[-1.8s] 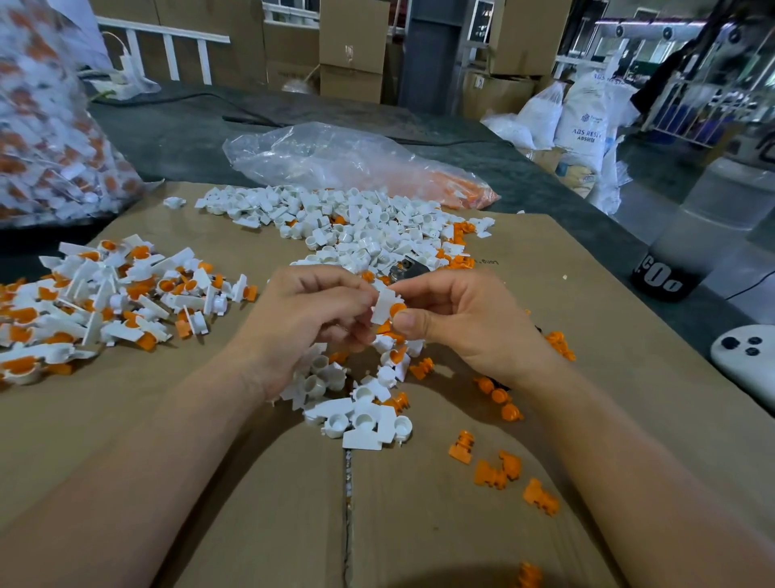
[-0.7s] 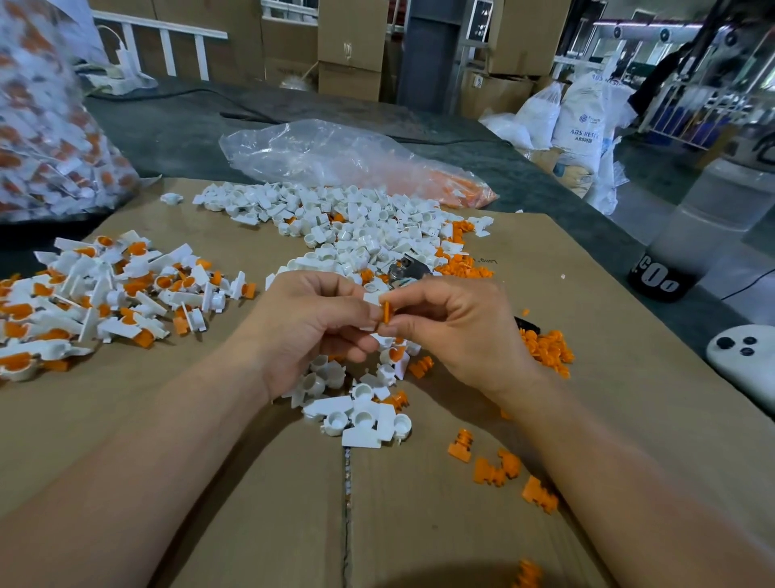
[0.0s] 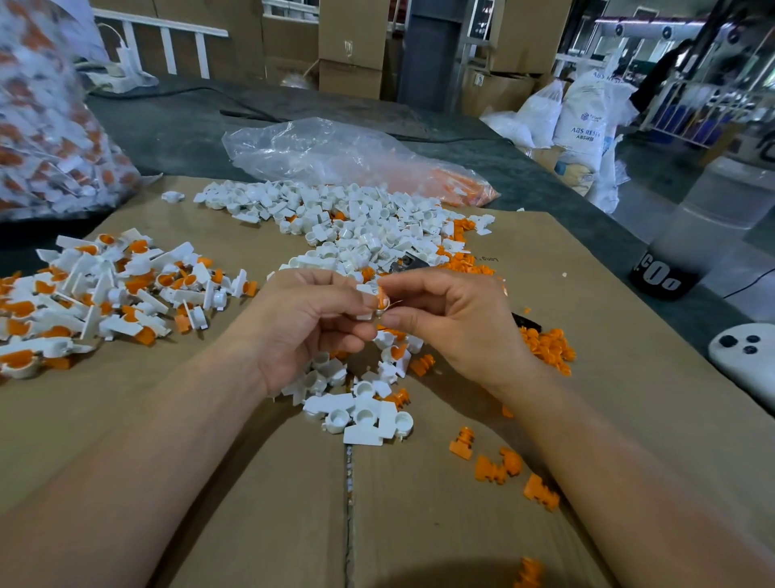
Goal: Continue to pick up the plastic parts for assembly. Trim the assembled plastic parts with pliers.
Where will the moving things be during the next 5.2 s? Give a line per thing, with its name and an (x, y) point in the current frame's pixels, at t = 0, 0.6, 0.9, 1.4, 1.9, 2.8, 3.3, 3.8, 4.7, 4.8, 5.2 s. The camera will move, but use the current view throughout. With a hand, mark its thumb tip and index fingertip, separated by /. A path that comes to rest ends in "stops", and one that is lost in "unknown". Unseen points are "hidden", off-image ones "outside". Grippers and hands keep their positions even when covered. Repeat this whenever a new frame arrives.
pliers with taped red handles: (412, 264) (412, 264) (412, 264) (412, 264) (432, 305) (410, 279) (400, 284) (392, 288) (411, 269) (419, 267) (436, 285)
white plastic part: (371, 301) (370, 305) (369, 306) (369, 293) (372, 291) (321, 251) (325, 253) (319, 258) (297, 244) (279, 238) (183, 241)
orange plastic cap: (381, 299) (384, 307) (382, 308) (372, 295) (373, 293) (331, 247) (335, 251) (330, 256) (303, 235) (282, 229) (179, 232)
left hand: (377, 316)/(375, 312) (383, 320)/(379, 316) (380, 323)/(378, 317) (371, 306)/(367, 303) (371, 302)/(369, 298) (334, 254)/(327, 249) (339, 255)/(333, 251) (329, 266)/(329, 262) (308, 241)/(307, 246) (286, 232)/(295, 244) (187, 233)/(213, 240)
right hand: (382, 315)/(374, 282) (381, 315)/(376, 273) (380, 318)/(372, 279) (447, 294)/(457, 270) (423, 342)/(454, 298) (433, 313)/(415, 258) (422, 317)/(409, 292) (410, 315)/(418, 325) (410, 296)/(419, 264) (417, 293)/(435, 256) (427, 312)/(455, 270)

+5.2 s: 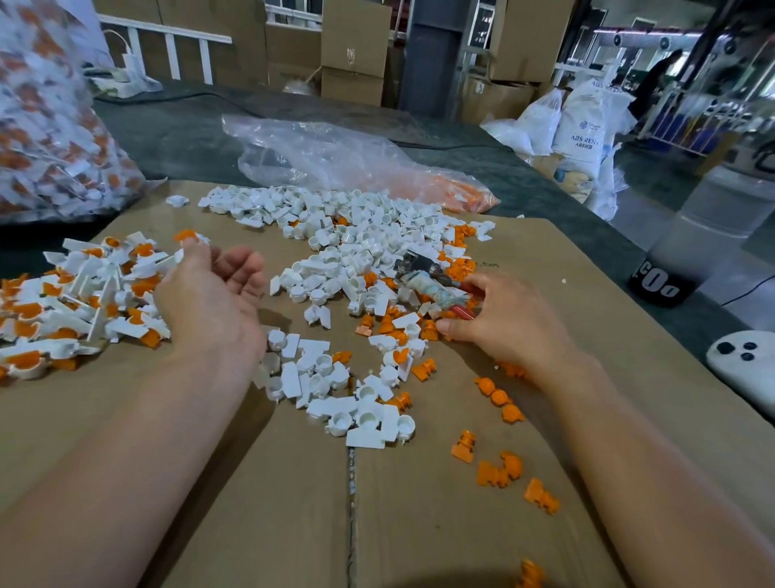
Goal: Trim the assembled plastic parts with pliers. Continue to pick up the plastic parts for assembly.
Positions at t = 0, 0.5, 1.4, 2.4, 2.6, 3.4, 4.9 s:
pliers with taped red handles: (437, 290) (434, 299) (434, 305) (414, 272) stops
white plastic part: hidden hidden (325, 292) (376, 297) (383, 299) (390, 312) (381, 303)
orange plastic cap: hidden hidden hidden hidden (414, 299) (399, 304) (395, 308)
left hand: (193, 236)/(219, 244) (288, 256)/(286, 245) (346, 281)/(349, 264) (371, 308)/(382, 286) (377, 303)/(395, 290) (387, 295)/(399, 304) (394, 309)/(388, 313)
right hand: (429, 316)/(457, 275) (424, 328)/(458, 285) (417, 329)/(451, 288) (410, 331)/(415, 321) (409, 300)/(417, 293) (393, 301)/(402, 305) (388, 334)/(382, 294)

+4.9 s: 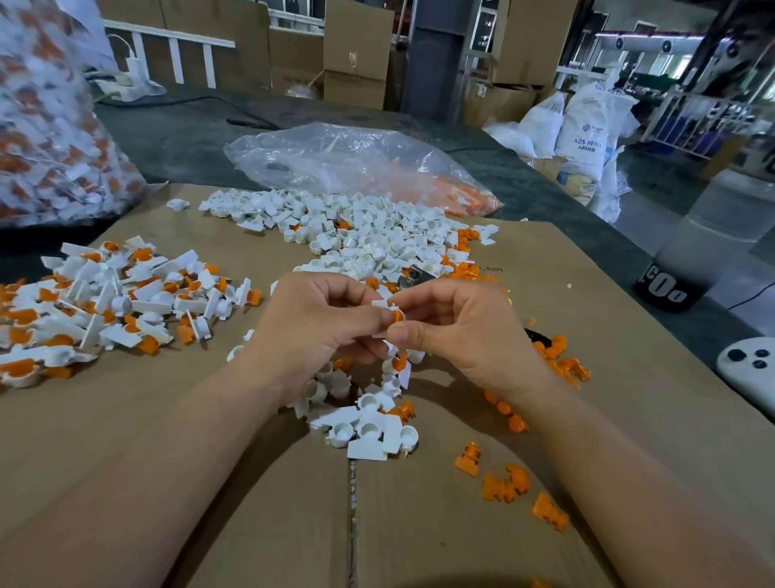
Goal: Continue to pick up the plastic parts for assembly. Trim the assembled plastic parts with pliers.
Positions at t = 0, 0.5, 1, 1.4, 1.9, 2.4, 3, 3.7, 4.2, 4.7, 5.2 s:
pliers with taped red handles: (415, 278) (415, 278) (415, 278) (415, 278) (415, 278) (415, 278) (415, 278) (446, 300) (418, 274) (398, 290) (399, 290)
white plastic part: (383, 310) (380, 317) (376, 310) (376, 311) (381, 319) (379, 318) (376, 301) (360, 286) (325, 259) (329, 259) (332, 261)
orange plastic cap: (397, 316) (393, 318) (389, 310) (388, 311) (394, 319) (393, 320) (377, 300) (366, 286) (331, 253) (337, 257) (342, 259)
left hand: (396, 317)/(389, 321) (395, 329)/(391, 330) (387, 319)/(377, 317) (386, 321)/(378, 318) (392, 330)/(392, 328) (389, 324)/(382, 324) (379, 307)/(372, 303) (363, 293)/(361, 291) (331, 256)/(332, 262) (339, 257)/(337, 260) (343, 259)/(341, 262)
right hand: (390, 343)/(383, 301) (384, 323)/(375, 288) (386, 332)/(377, 287) (383, 332)/(378, 274) (385, 325)/(374, 301) (384, 334)/(378, 296) (442, 327)/(466, 293) (466, 328)/(477, 307) (447, 315)/(429, 265) (423, 329)/(405, 286) (424, 328)/(407, 293)

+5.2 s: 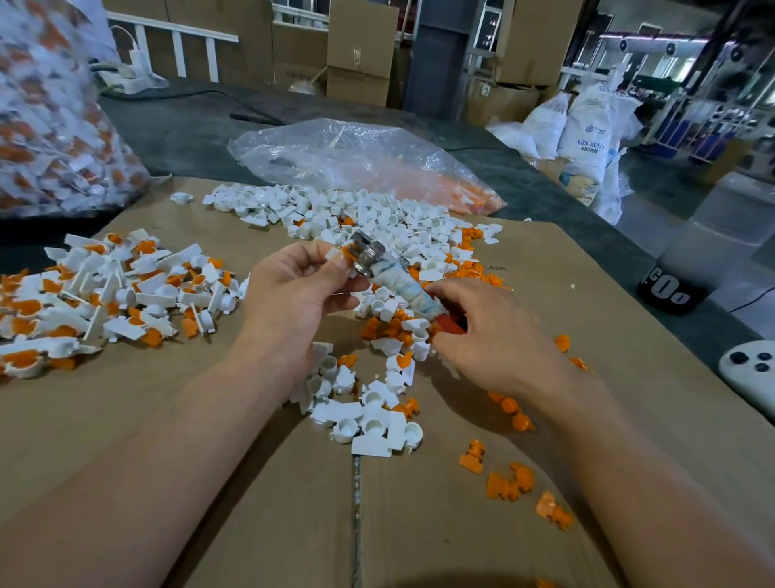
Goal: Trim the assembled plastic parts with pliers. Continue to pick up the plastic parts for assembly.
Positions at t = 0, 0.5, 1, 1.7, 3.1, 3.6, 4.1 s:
pliers with taped red handles: (406, 286) (401, 293) (397, 291) (445, 294) (422, 277) stops
white plastic part: hidden hidden hidden hidden (341, 287) (359, 290) (366, 289)
left hand: (349, 255)/(347, 257) (344, 262)/(344, 266) (342, 264)/(342, 268) (195, 250)/(219, 251) (343, 272)/(358, 244) (360, 287)/(368, 283) (366, 291)/(372, 286)
right hand: (429, 325)/(412, 289) (421, 324)/(411, 314) (415, 320)/(411, 316) (434, 319)/(463, 275) (417, 290)/(420, 274) (399, 329)/(387, 318) (393, 329)/(399, 338)

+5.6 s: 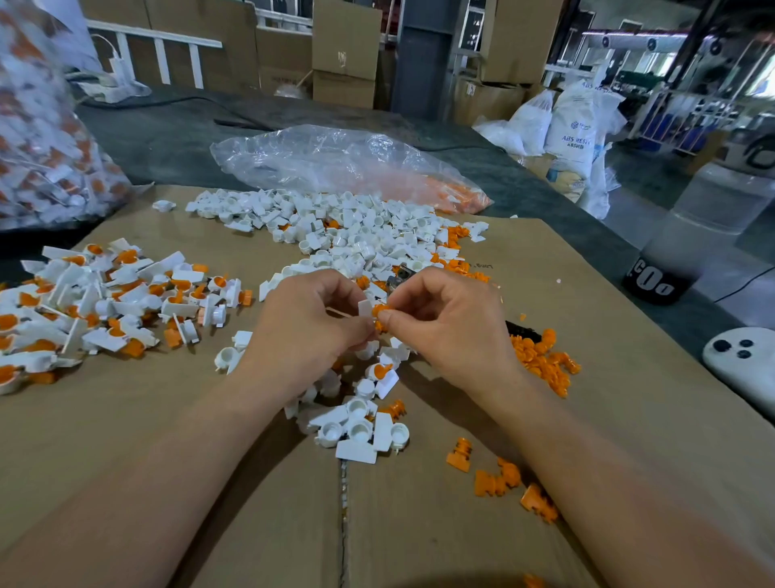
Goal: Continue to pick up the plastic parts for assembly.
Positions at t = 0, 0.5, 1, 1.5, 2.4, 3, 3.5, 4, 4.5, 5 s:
left hand: (376, 323)/(371, 313) (382, 325)/(375, 313) (382, 323)/(382, 312) (378, 317)/(373, 308) (378, 326)/(367, 321) (372, 321)/(361, 319) (371, 331)/(362, 321) (375, 329)/(364, 320) (374, 329)/(365, 320) (367, 310)/(352, 304)
right hand: (372, 312)/(383, 308) (375, 311)/(385, 310) (378, 313)/(389, 314) (377, 316)/(378, 296) (368, 335)/(359, 303) (367, 328)/(359, 279) (372, 328)/(364, 303) (373, 325)/(362, 308) (372, 324)/(361, 307) (444, 273)/(453, 256)

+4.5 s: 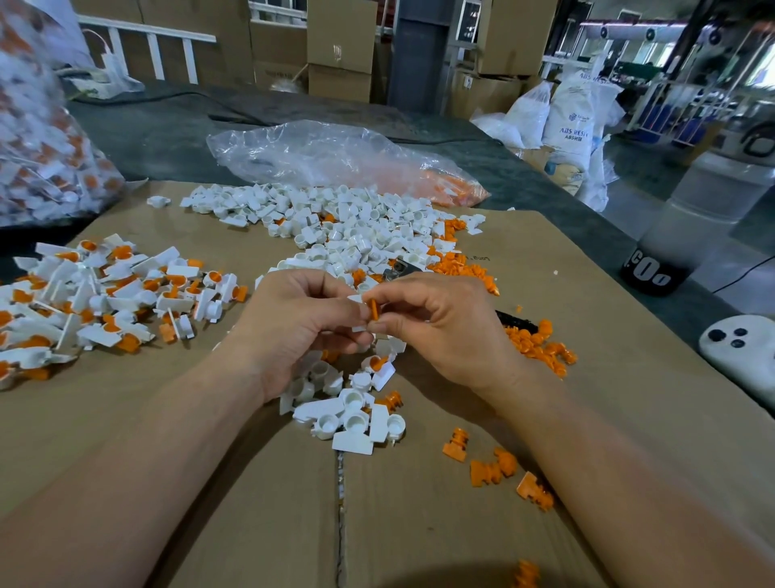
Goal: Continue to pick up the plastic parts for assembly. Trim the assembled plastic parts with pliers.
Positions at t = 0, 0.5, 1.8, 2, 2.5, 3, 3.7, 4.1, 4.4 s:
pliers with taped red handles: (401, 269) (401, 269) (441, 260) (414, 265) (392, 273) (392, 282) (384, 286) stops
white plastic part: (358, 308) (355, 297) (345, 278) (334, 266) (326, 255) (325, 261) (320, 266) stops
orange plastic cap: (373, 309) (363, 295) (353, 278) (343, 266) (335, 254) (336, 261) (331, 265) stops
left hand: (371, 320)/(361, 312) (363, 301)/(349, 296) (350, 286)/(343, 281) (348, 272)/(336, 267) (340, 261)/(334, 256) (339, 263)/(335, 265) (331, 273)/(331, 271) stops
right hand: (369, 316)/(357, 299) (440, 264)/(450, 247) (464, 287)/(465, 275) (433, 289)/(433, 272) (398, 301)/(408, 283) (398, 308)/(409, 307) (398, 314)/(409, 314) (401, 313)/(419, 316) (401, 316)/(419, 318)

